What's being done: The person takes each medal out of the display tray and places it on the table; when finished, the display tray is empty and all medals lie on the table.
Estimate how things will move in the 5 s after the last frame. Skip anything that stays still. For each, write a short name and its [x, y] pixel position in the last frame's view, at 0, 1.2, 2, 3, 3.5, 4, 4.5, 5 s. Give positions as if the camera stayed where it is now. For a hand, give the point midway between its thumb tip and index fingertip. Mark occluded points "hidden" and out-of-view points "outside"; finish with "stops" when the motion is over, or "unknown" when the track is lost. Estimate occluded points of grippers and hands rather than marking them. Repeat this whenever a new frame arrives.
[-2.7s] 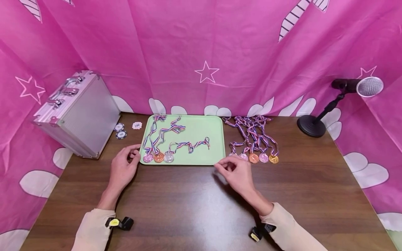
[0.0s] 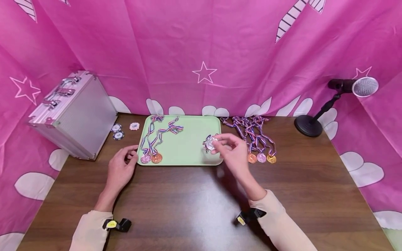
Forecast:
silver medal with striped ribbon: [211, 143] [277, 126] [281, 158] stops
right hand: [207, 140] [272, 123] [276, 154] [275, 153] [245, 156] [202, 160] [170, 157] [153, 155]

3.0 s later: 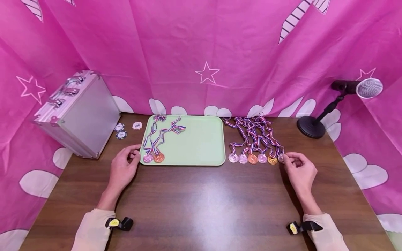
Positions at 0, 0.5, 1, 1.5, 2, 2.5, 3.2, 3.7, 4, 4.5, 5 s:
bronze medal with striped ribbon: [159, 158] [159, 158] [159, 158] [159, 158] [158, 158] [168, 157] [184, 156] [197, 142] [210, 126] [276, 87] [289, 126]
right hand: [277, 154] [247, 156] [204, 160] [172, 156] [155, 155] [162, 154] [179, 154] [191, 136] [208, 122] [272, 84] [284, 123]

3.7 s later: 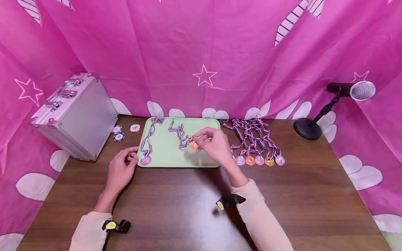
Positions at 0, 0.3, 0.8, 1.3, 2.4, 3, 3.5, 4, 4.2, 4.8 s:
bronze medal with striped ribbon: [194, 144] [208, 128] [271, 89] [285, 128] [289, 160] stops
right hand: [188, 138] [205, 123] [268, 86] [281, 124] [282, 157] [283, 158] [287, 155] [254, 153] [236, 156] [182, 160]

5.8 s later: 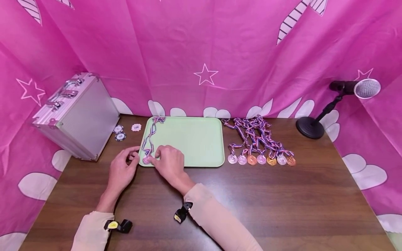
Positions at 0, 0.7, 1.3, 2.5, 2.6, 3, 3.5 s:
silver medal with striped ribbon: [147, 160] [187, 157] [195, 158] [254, 114] [267, 104] [300, 103] [298, 142]
right hand: [147, 158] [183, 154] [188, 156] [250, 111] [264, 101] [296, 102] [292, 139]

